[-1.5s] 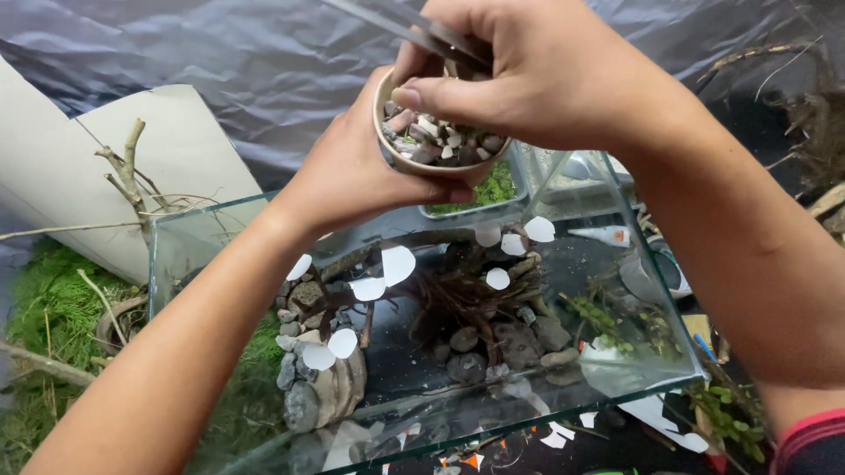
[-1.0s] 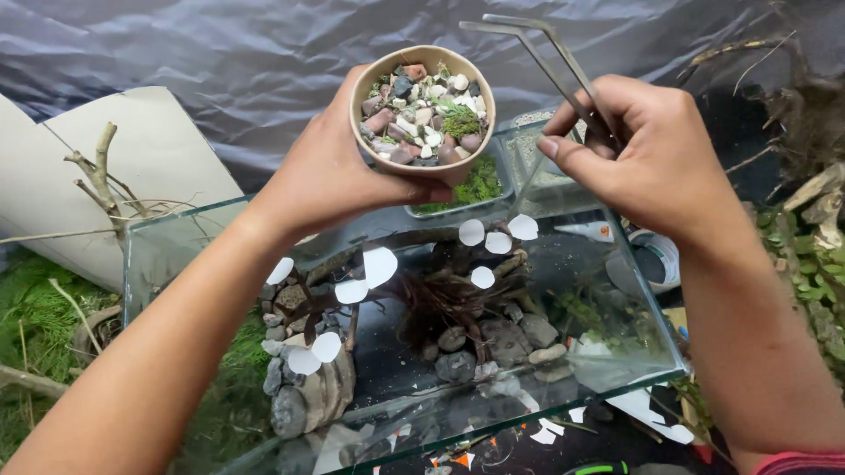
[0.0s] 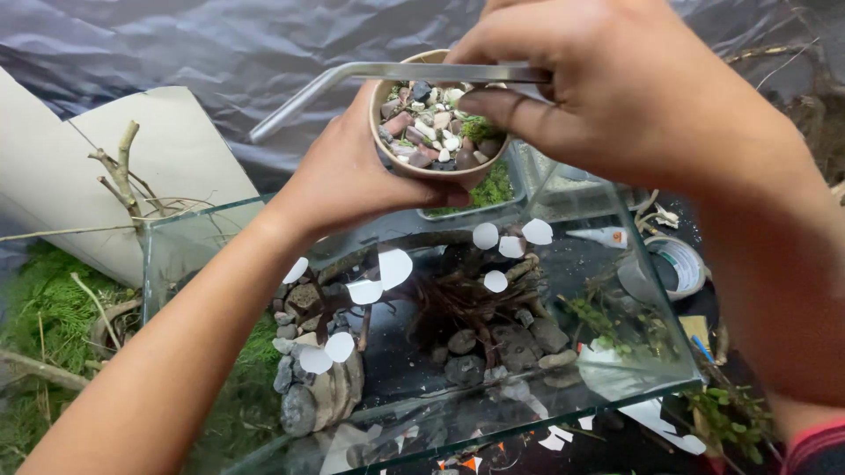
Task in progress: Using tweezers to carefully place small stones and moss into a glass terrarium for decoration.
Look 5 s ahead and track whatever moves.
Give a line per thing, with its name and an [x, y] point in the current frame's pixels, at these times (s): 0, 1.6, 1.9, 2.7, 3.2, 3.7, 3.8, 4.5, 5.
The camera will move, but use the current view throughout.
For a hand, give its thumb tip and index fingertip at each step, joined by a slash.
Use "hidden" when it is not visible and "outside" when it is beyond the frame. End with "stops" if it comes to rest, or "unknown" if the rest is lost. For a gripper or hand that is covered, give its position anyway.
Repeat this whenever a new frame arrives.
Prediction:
long curved metal tweezers: [495, 73] [451, 53] [508, 73] [672, 130] [528, 76] [491, 47] [481, 61] [508, 100] [499, 100]
right hand: [478, 109]/[456, 80] [464, 76]/[442, 52] unknown

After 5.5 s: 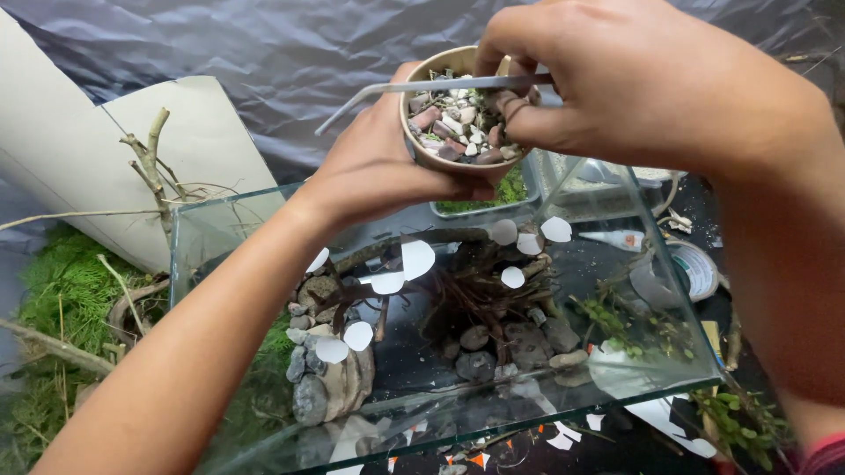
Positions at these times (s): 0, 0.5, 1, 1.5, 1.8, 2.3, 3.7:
long curved metal tweezers: [522, 80] [522, 91] [505, 87] [508, 81] [502, 90] [510, 86] [512, 42]
right hand: [517, 128]/[496, 87] [497, 137]/[507, 111] [504, 118]/[497, 96] [515, 120]/[486, 89] [488, 116]/[491, 92] [483, 118]/[477, 99] [473, 60]/[464, 31]

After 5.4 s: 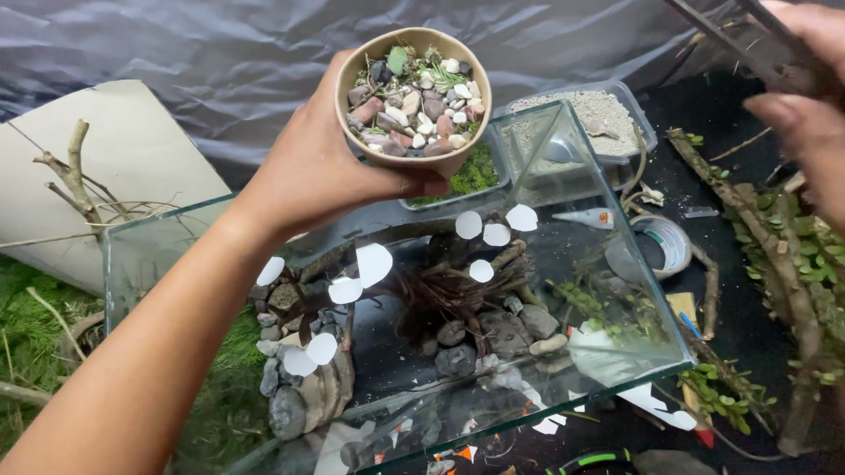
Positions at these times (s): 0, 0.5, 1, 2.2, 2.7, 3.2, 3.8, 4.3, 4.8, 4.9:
long curved metal tweezers: [763, 53] outside [434, 60] [363, 79] [372, 77] [473, 69] [606, 59] [623, 73] [471, 29] [437, 51]
left hand: [437, 194]/[397, 55] [436, 194]/[395, 54] [438, 189]/[409, 52] [436, 183]/[418, 124] [434, 179]/[421, 105] [437, 184]/[389, 48] [437, 189]/[399, 53] [440, 189]/[402, 54] [434, 190]/[404, 70] [435, 190]/[404, 62]
right hand: [759, 93]/[760, 9] [785, 33]/[794, 59] [434, 88]/[425, 72] [413, 103]/[416, 89] [387, 112]/[412, 88] unknown

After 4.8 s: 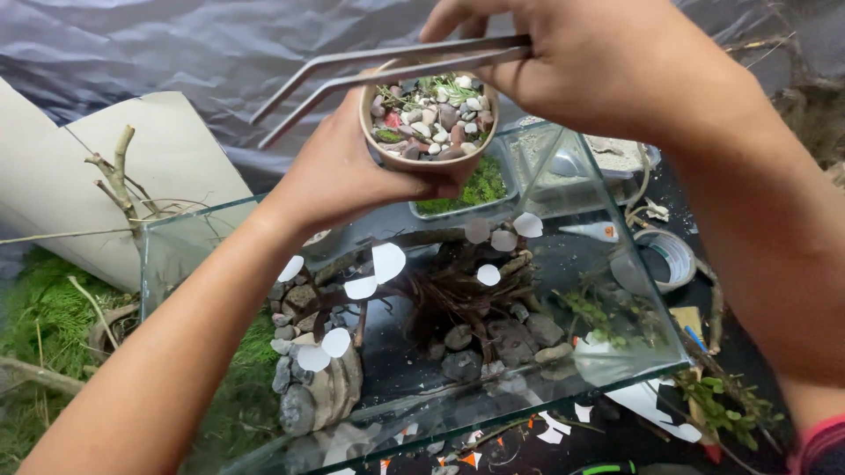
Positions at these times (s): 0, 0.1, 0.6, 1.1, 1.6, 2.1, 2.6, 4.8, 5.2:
long curved metal tweezers: [482, 51] [451, 71] [386, 96] [574, 32] [647, 44] [446, 61] [430, 115] [626, 83] [694, 112]
left hand: [446, 195]/[420, 87] [447, 195]/[421, 80] [445, 186]/[443, 139] [449, 192]/[414, 71] [446, 192]/[412, 68] [449, 190]/[423, 76] [454, 187]/[419, 90] [449, 188]/[413, 60] [445, 188]/[415, 64]
right hand: [486, 77]/[425, 61] [463, 84]/[412, 70] [400, 107]/[408, 91] [545, 67]/[536, 73] [589, 53]/[598, 66] [447, 86]/[417, 59] [441, 130]/[421, 139] [584, 101]/[576, 77] [627, 114]/[632, 120]

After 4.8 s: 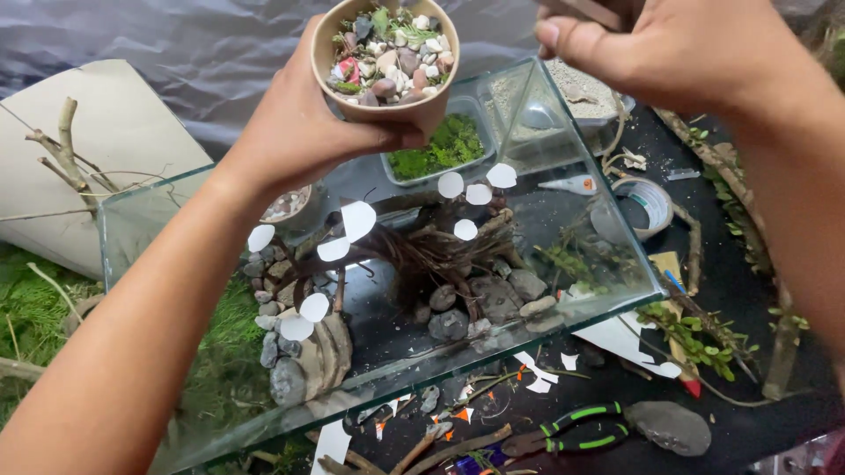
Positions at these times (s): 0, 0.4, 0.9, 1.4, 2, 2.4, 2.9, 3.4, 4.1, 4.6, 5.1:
paper cup of pebbles: [385, 59] [387, 61] [385, 67] [382, 95] [389, 94] [391, 81] [383, 68] stops
long curved metal tweezers: [588, 11] [653, 30] [793, 201] [720, 294] [726, 313] stops
large gray mossy stone: [669, 427] [669, 427] [669, 427] [669, 427] [664, 427] [753, 416] [718, 109] [538, 99] [494, 129] [488, 164] [485, 174]
left hand: [416, 146]/[366, 8] [412, 147]/[369, 14] [408, 147]/[371, 32] [410, 146]/[398, 86] [418, 144]/[407, 85] [417, 146]/[398, 59] [411, 144]/[373, 34] [412, 145]/[368, 16] stops
right hand: [549, 42]/[541, 18] [594, 52]/[599, 59] [793, 246]/[797, 198] [723, 309]/[726, 278] [666, 457]/[656, 396] [753, 444]/[750, 366] [714, 139]/[727, 46] [549, 125]/[528, 65] [522, 134]/[514, 105] [518, 145]/[522, 144] [484, 156]/[490, 154]

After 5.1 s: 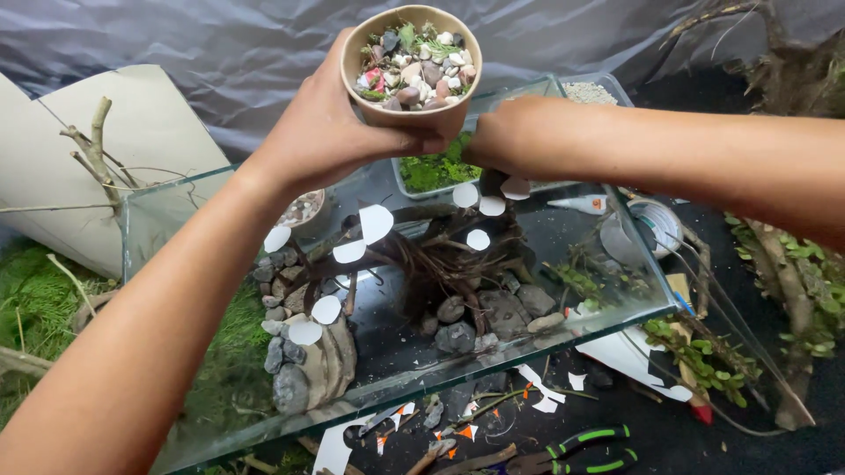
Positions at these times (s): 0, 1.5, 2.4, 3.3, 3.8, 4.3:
right hand: [498, 168]/[505, 166] [645, 145]/[630, 125] [632, 169]/[596, 148] [508, 180]/[510, 179] [510, 174]/[519, 175] [506, 173]/[504, 171]

